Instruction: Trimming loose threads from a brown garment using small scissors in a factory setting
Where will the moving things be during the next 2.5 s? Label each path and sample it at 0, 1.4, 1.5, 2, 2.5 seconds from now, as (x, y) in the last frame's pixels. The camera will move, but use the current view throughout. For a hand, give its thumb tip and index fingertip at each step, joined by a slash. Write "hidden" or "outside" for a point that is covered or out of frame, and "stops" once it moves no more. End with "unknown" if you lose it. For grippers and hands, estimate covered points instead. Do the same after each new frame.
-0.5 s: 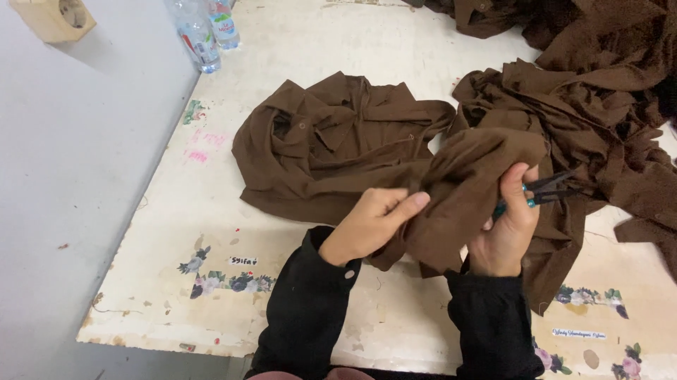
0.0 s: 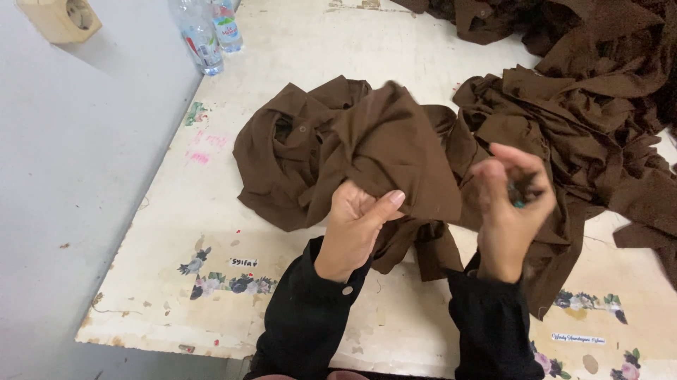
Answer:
brown shirt: (354, 164) (353, 165) (357, 162) (370, 174) (307, 242)
small teal-handled scissors: (517, 196) (508, 219) (494, 189) (526, 198) (380, 264)
left hand: (405, 191)/(391, 193) (398, 196)/(373, 221) (400, 206)/(402, 221) (360, 181)/(355, 195) (295, 330)/(331, 321)
right hand: (487, 163)/(489, 152) (529, 203)/(498, 207) (529, 165)/(473, 139) (482, 174)/(466, 170) (357, 263)/(337, 260)

